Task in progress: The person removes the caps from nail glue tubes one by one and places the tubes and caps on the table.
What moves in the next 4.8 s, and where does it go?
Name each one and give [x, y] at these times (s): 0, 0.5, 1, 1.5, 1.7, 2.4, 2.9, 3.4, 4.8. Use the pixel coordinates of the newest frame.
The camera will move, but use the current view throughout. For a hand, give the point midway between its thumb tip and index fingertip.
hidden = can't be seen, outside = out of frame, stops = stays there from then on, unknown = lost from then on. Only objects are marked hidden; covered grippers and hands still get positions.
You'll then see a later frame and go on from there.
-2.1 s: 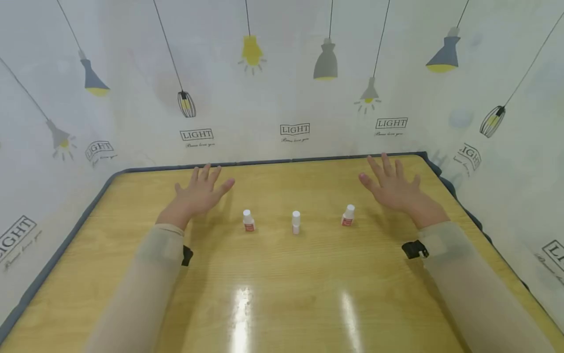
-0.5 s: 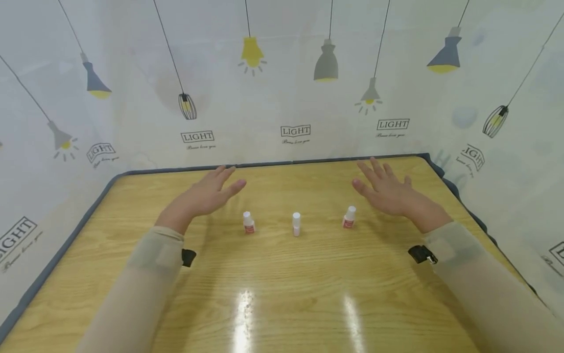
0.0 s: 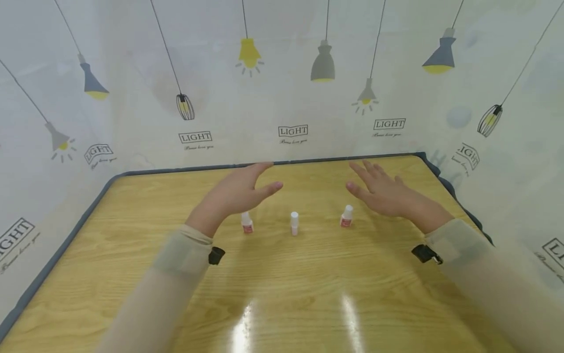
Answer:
left hand: [279, 174] [307, 181] [332, 187] [340, 208] [343, 215] [345, 220] stops
right hand: [346, 173] [341, 181] [344, 190] [344, 194] [344, 197] [344, 206] stops

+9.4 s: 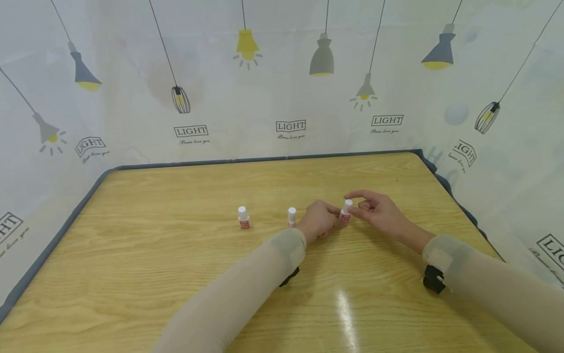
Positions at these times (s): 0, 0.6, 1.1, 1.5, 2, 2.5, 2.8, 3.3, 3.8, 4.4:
small white glue cap: [348, 204] [349, 204] [348, 205] [350, 203] [353, 199] [358, 199] [360, 202] [362, 208] [357, 212] [356, 214]
right hand: [344, 202] [344, 202] [344, 204] [344, 202] [349, 198] [356, 198] [358, 200] [359, 210] [355, 214] [352, 217]

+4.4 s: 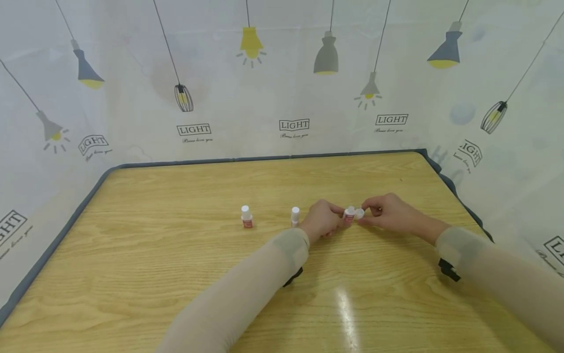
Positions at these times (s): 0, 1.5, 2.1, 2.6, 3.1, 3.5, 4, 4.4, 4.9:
left hand: [350, 217] [325, 178] [298, 204] [295, 220] stops
right hand: [355, 217] [334, 179] [302, 187] [294, 205] [291, 210] stops

